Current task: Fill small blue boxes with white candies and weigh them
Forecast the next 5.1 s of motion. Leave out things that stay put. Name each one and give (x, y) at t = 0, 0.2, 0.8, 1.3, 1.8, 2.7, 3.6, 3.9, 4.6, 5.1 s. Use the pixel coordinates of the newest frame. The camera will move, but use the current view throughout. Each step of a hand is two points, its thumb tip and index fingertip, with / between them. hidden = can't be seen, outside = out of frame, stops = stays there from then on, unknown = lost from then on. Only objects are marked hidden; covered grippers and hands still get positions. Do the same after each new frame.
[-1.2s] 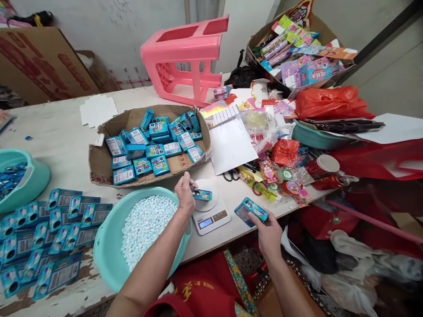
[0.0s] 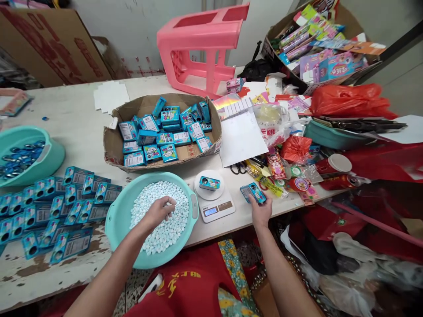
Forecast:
small blue candy box: (210, 183) (210, 183) (210, 183) (210, 183) (210, 183) (210, 183) (210, 183) (210, 183) (176, 171) (87, 231)
small blue candy box: (253, 194) (252, 192) (252, 192) (252, 192) (252, 192) (252, 192) (252, 192) (252, 192) (252, 192) (238, 187)
left hand: (177, 207)/(176, 205) (194, 190)/(195, 189) (204, 180)/(211, 180) (178, 194)/(178, 192) (164, 215)/(166, 214) (206, 180)/(203, 179) (171, 207)/(169, 208) (181, 190)/(180, 191) (175, 180)/(165, 166) (86, 233)/(77, 229)
right hand: (252, 194)/(263, 191) (257, 198)/(274, 195) (270, 207)/(275, 205) (267, 210)/(272, 209) (254, 216)/(257, 214) (259, 210)/(260, 209) (255, 215)/(257, 214) (255, 217)/(256, 216) (251, 207)/(272, 201) (233, 189)/(240, 185)

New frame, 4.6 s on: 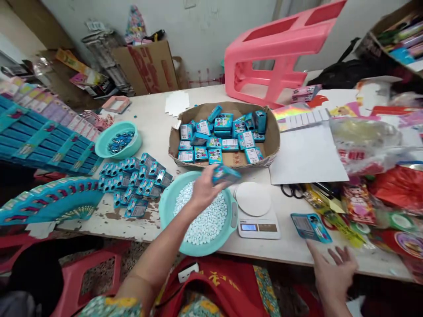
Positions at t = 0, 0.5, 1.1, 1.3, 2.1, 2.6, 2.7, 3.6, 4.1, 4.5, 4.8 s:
small blue candy box: (225, 175) (148, 202) (147, 206) stops
small blue candy box: (311, 227) (291, 211) (257, 198) (257, 198) (261, 195) (214, 208) (213, 209) (260, 193) stops
small blue candy box: (200, 138) (200, 138) (200, 138) (200, 138) (200, 138) (200, 138) (200, 138) (197, 133) (220, 199) (250, 224) (214, 235)
left hand: (226, 183)/(219, 168) (149, 204)/(144, 198) (209, 220)/(206, 218) (203, 208)/(203, 210) (200, 188)/(198, 195) (193, 180)/(194, 192) (191, 179)/(193, 190) (202, 134)/(198, 130) (212, 185)/(216, 185) (219, 200)/(218, 194) (219, 221)/(218, 219)
right hand: (307, 242)/(345, 246) (287, 212)/(296, 209) (291, 223)/(298, 219) (295, 230)/(301, 226) (257, 200)/(265, 194) (209, 214)/(212, 203) (208, 214)/(211, 203) (270, 198)/(284, 187) (232, 211)/(252, 187) (244, 232)/(254, 223) (215, 240)/(222, 228)

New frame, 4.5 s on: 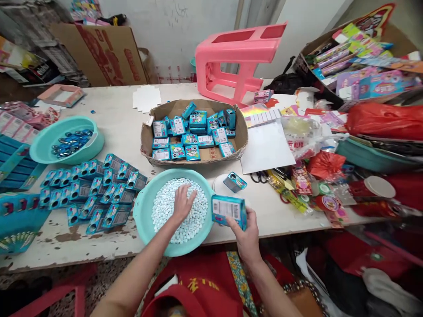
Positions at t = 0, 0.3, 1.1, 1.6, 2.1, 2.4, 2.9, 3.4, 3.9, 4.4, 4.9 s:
small blue candy box: (229, 211) (198, 230) (185, 214) (188, 210) (188, 212) (188, 212) (192, 207) (187, 214) (187, 208) stops
left hand: (199, 194)/(197, 188) (200, 216)/(199, 214) (164, 190)/(168, 196) (167, 186)/(170, 196) (170, 189)/(172, 193) (163, 191)/(167, 193) (193, 221)/(190, 215) (168, 194)/(168, 197) (164, 184)/(165, 192) (167, 182)/(170, 191) (172, 182)/(174, 194)
right hand: (225, 218)/(233, 209) (199, 233)/(205, 220) (179, 220)/(181, 209) (181, 218)/(184, 206) (182, 218)/(184, 207) (186, 223)/(188, 210) (189, 212)/(192, 202) (184, 218)/(184, 208) (180, 214)/(182, 204) (182, 212)/(184, 202) (184, 213)/(185, 203)

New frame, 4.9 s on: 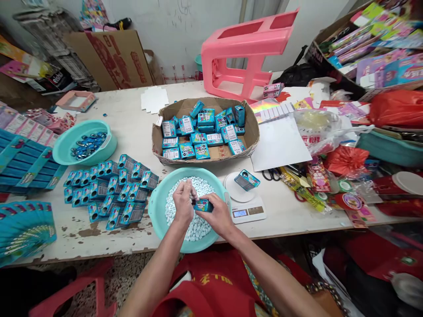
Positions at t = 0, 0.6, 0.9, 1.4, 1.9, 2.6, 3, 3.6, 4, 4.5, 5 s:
small blue candy box: (202, 205) (203, 204) (229, 210) (281, 210) (285, 210) (289, 215) (287, 219) (286, 224) (292, 222) (293, 219) (292, 194)
left hand: (187, 179)/(190, 191) (174, 173)/(178, 185) (194, 187)/(193, 192) (247, 171)/(246, 173) (248, 170)/(253, 170) (236, 164)/(232, 164) (201, 198)/(199, 198) (204, 209)/(202, 209) (203, 207)/(202, 206) (217, 187)/(217, 185) (257, 178)/(254, 169)
right hand: (199, 210)/(200, 200) (202, 210)/(205, 198) (231, 217)/(234, 203) (284, 212)/(288, 205) (289, 210)/(292, 205) (291, 213)/(295, 207) (289, 220)/(295, 213) (290, 225)/(296, 218) (295, 223)/(300, 217) (298, 219)/(303, 214) (294, 195)/(304, 192)

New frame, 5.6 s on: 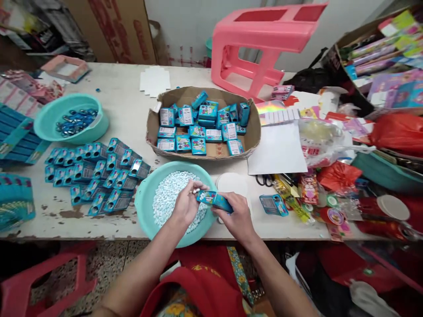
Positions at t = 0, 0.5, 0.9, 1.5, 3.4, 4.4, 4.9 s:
small blue candy box: (214, 200) (190, 197) (106, 214) (111, 210) stops
small blue candy box: (274, 205) (274, 205) (269, 204) (238, 189) (179, 204) (237, 188) (237, 186)
left hand: (190, 177)/(199, 183) (176, 201)/(177, 184) (115, 214)/(104, 208) (147, 198)/(145, 191) (134, 173)/(143, 193) (197, 135)/(192, 132) unknown
right hand: (214, 210)/(216, 198) (191, 208)/(196, 195) (255, 201)/(277, 193) (239, 195)/(245, 188) (166, 216)/(171, 202) (247, 195)/(256, 184) (292, 220)/(295, 213)

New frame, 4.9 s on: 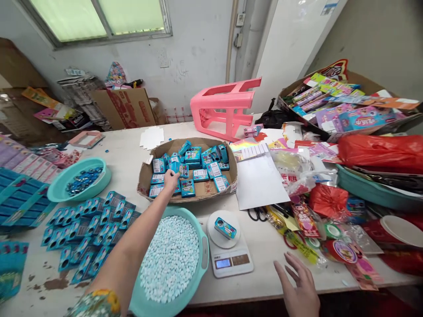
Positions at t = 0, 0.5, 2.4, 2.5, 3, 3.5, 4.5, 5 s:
small blue candy box: (225, 228) (225, 228) (19, 299) (23, 300) (53, 270) stops
small blue candy box: hidden (183, 267) (228, 250) (212, 240) (205, 255) (196, 268) (166, 270) (162, 266)
right hand: (279, 266)/(285, 257) (183, 297)/(204, 262) (242, 236)/(222, 217) (223, 224)/(207, 211) (219, 239)/(197, 233) (202, 254)/(199, 251) (160, 277)/(163, 262) (156, 277)/(160, 261)

